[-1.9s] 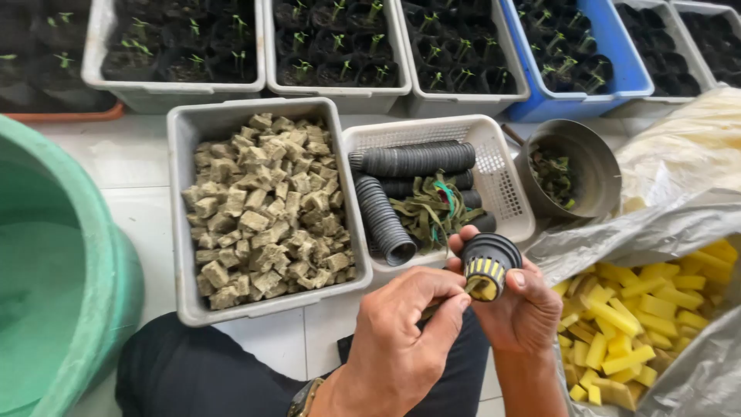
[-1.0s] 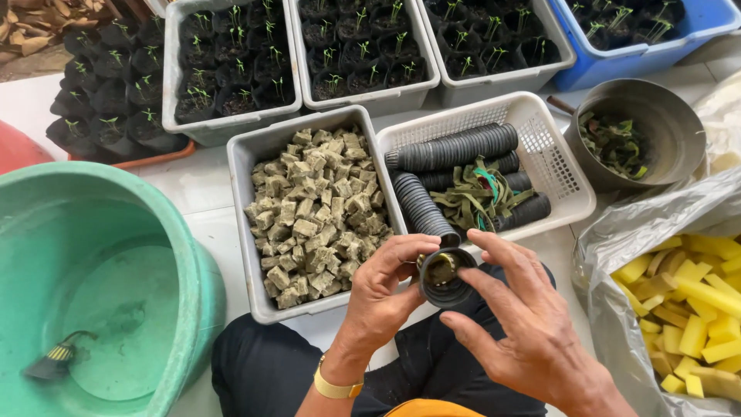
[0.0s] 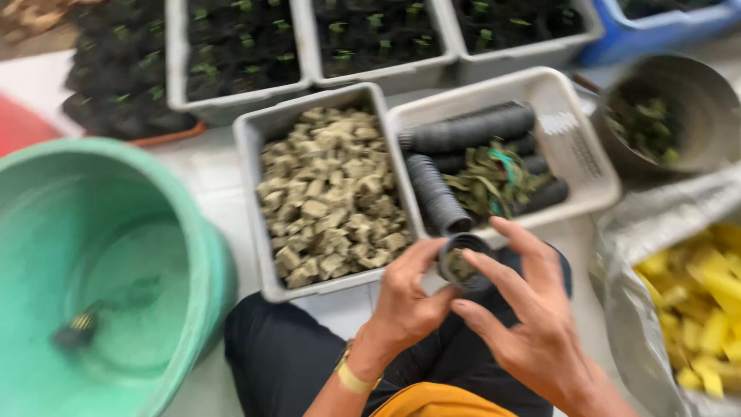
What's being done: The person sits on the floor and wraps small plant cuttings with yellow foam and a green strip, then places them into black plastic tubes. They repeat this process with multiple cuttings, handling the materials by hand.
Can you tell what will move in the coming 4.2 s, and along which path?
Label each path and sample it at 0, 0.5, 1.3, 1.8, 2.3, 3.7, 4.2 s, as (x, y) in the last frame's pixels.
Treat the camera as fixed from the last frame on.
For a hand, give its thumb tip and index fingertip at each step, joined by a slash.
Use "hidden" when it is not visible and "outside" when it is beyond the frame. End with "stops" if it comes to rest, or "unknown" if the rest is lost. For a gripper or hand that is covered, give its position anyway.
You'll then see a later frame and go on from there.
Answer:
black plastic net pot with foam and wick: (465, 262) (247, 252) hidden hidden (164, 292) stops
green fabric strip: hidden hidden hidden hidden (468, 235) (466, 266) (474, 291)
left hand: (459, 285)/(454, 245) (277, 261)/(268, 254) (428, 298)/(409, 241) (435, 286)/(417, 235) (483, 242)/(489, 244) (462, 258)/(468, 254) (475, 273)/(481, 274)
right hand: (462, 306)/(472, 256) (483, 280)/(495, 247) (509, 254)/(512, 243) (523, 211)/(522, 212) (490, 257)/(483, 260) (496, 268)/(484, 260) (497, 269)/(490, 252)

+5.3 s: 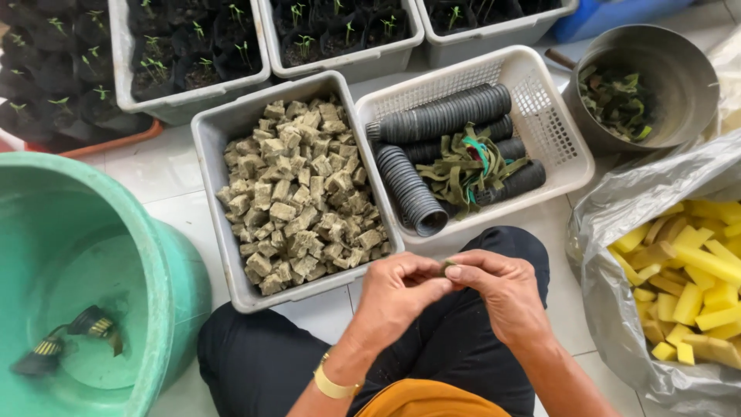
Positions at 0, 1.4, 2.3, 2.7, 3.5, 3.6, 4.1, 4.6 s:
green fabric strip: (447, 268) hidden (548, 289) (494, 285) (477, 286) (470, 276) (409, 288) (354, 298)
yellow foam piece: hidden hidden (539, 255) (479, 248) (466, 259) (460, 259) (457, 271) (349, 259)
left hand: (446, 283)/(445, 275) (381, 267)/(378, 257) (524, 268)/(515, 213) (476, 273)/(452, 211) (475, 278)/(458, 234) (470, 275)/(446, 224) (466, 280)/(438, 214) (347, 273)/(352, 259)
right hand: (458, 270)/(452, 262) (704, 291)/(701, 281) (568, 284)/(558, 269) (494, 265)/(487, 243) (494, 266)/(497, 251) (489, 267)/(490, 251) (479, 289)/(478, 276) (496, 260)/(478, 257)

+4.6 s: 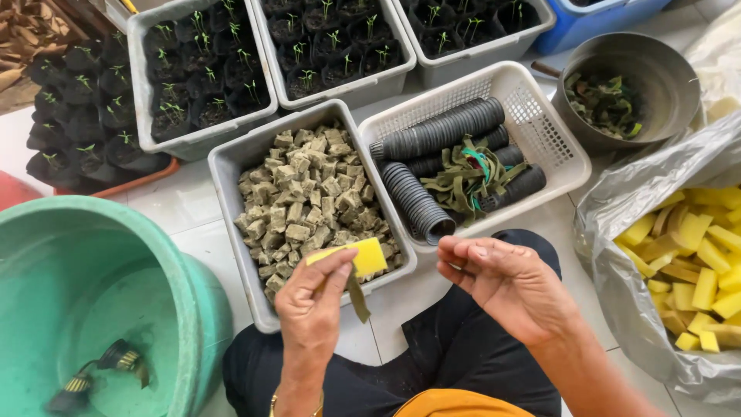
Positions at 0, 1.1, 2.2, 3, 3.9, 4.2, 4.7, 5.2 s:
green fabric strip: (357, 294) (285, 331) (288, 339) hidden (268, 349) (282, 338) (291, 329) (299, 329)
yellow foam piece: (351, 258) (275, 303) (281, 315) (308, 287) (258, 322) (272, 313) (279, 301) (289, 300)
beige rockwool cube: hidden hidden (321, 249) (329, 275) (268, 318) (280, 309) (287, 297) (296, 295)
left hand: (349, 271)/(353, 258) (271, 308)/(270, 292) (280, 315)/(284, 302) (331, 287)/(321, 275) (269, 325)/(264, 318) (280, 316)/(277, 310) (289, 304)/(285, 298) (297, 302)/(293, 296)
right hand: (484, 252)/(468, 250) (351, 254)/(345, 246) (329, 244)/(322, 233) (338, 288)/(335, 279) (348, 252)/(338, 244) (365, 248)/(352, 239) (337, 230)/(333, 218) (365, 234)/(357, 221)

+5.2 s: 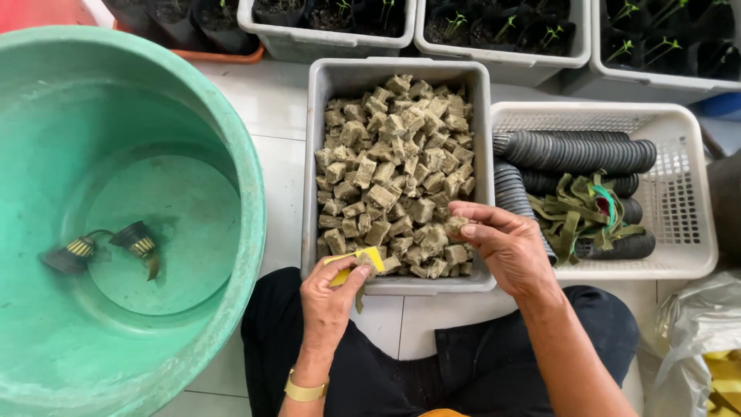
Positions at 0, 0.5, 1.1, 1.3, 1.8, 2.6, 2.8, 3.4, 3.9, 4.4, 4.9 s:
yellow foam piece: (355, 264) (381, 265) (385, 279) (384, 283) (393, 282) (390, 290) (386, 292) (392, 292) (390, 293) (393, 293) (382, 301)
beige rockwool cube: (365, 262) (396, 264) (400, 279) (404, 280) (415, 288) (414, 291) (410, 292) (416, 296) (412, 293) (414, 293) (400, 303)
beige rockwool cube: (457, 226) (424, 257) (429, 282) (420, 288) (424, 293) (429, 296) (423, 304) (428, 299) (426, 304) (427, 303) hidden
left hand: (365, 270)/(359, 261) (399, 278)/(391, 264) (406, 295)/(396, 277) (407, 296)/(399, 278) (417, 305)/(408, 283) (411, 307)/(403, 288) (406, 308)/(399, 289) (417, 316)/(406, 293) (412, 310)/(403, 289) (411, 310)/(404, 288) (402, 318)/(392, 298)
right hand: (469, 225)/(463, 208) (437, 265)/(432, 243) (444, 289)/(442, 270) (433, 302)/(428, 283) (438, 297)/(432, 285) (440, 310)/(439, 290) (440, 318)/(433, 299) (438, 309)/(438, 289) (441, 311)/(433, 296) (442, 306)/(436, 294) (423, 302)/(416, 293)

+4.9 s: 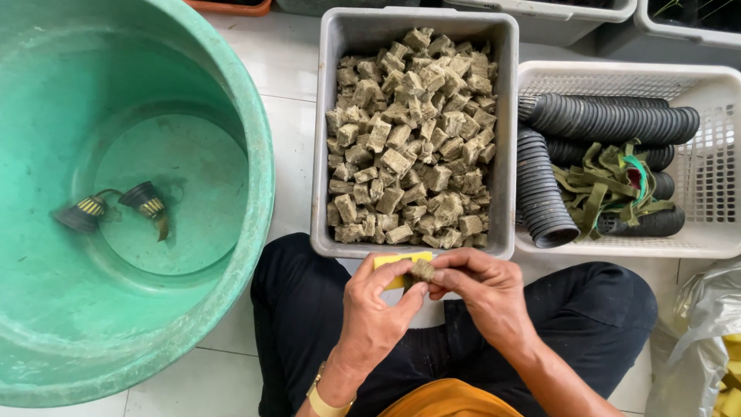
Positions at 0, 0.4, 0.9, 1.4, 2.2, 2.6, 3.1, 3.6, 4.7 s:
yellow foam piece: (402, 266) (388, 276) (371, 277) (369, 277) (368, 270) (364, 274) (363, 277) (466, 242) (579, 283)
beige rockwool cube: (420, 270) (404, 282) (382, 284) (380, 285) (378, 276) (375, 281) (374, 283) (489, 252) (586, 314)
left hand: (422, 284)/(413, 264) (407, 292)/(400, 277) (387, 292)/(380, 284) (383, 293)/(377, 284) (381, 284)/(376, 274) (377, 287)/(370, 277) (377, 289)/(371, 282) (494, 265)/(480, 249) (578, 325)/(597, 299)
right hand: (443, 272)/(436, 262) (428, 286)/(420, 279) (443, 215)/(440, 204) (485, 210)/(479, 192) (476, 217)/(456, 207) (472, 216)/(466, 203) (441, 204)/(443, 194) (533, 264)/(545, 247) (581, 327)/(584, 285)

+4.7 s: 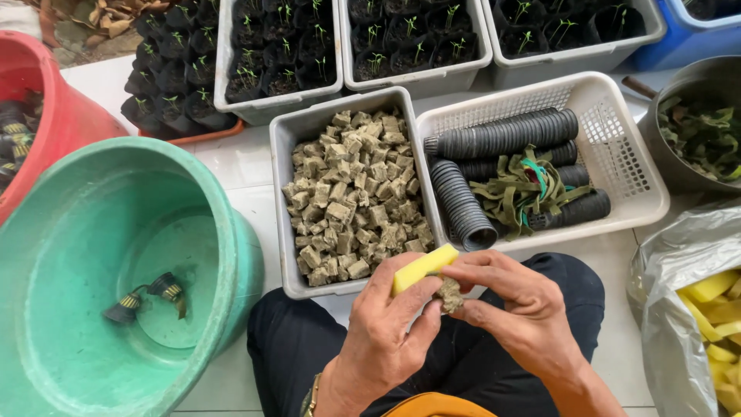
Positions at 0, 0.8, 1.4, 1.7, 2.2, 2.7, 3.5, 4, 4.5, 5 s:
yellow foam piece: (425, 269) (431, 268) (436, 283) (436, 281) (444, 286) (442, 270) (441, 294) (443, 296) (446, 288) (465, 294)
beige rockwool cube: (448, 294) (446, 281) (445, 277) (443, 274) (447, 278) (437, 271) (426, 293) (428, 302) (434, 289) (461, 291)
left hand: (437, 303)/(437, 278) (430, 287)/(408, 233) (428, 301)/(424, 278) (432, 307)/(420, 258) (441, 312)/(438, 270) (440, 290)/(427, 248) (441, 305)/(442, 273) (441, 306)/(437, 282) (446, 296)/(447, 280) (470, 306)/(466, 281)
right hand: (461, 308)/(449, 272) (463, 286)/(452, 266) (460, 284)/(449, 270) (458, 286)/(454, 268) (460, 285)/(455, 274) (461, 295)/(457, 267) (452, 300)/(449, 276) (453, 307)/(452, 284) (456, 305)/(455, 287) (469, 315)/(463, 279)

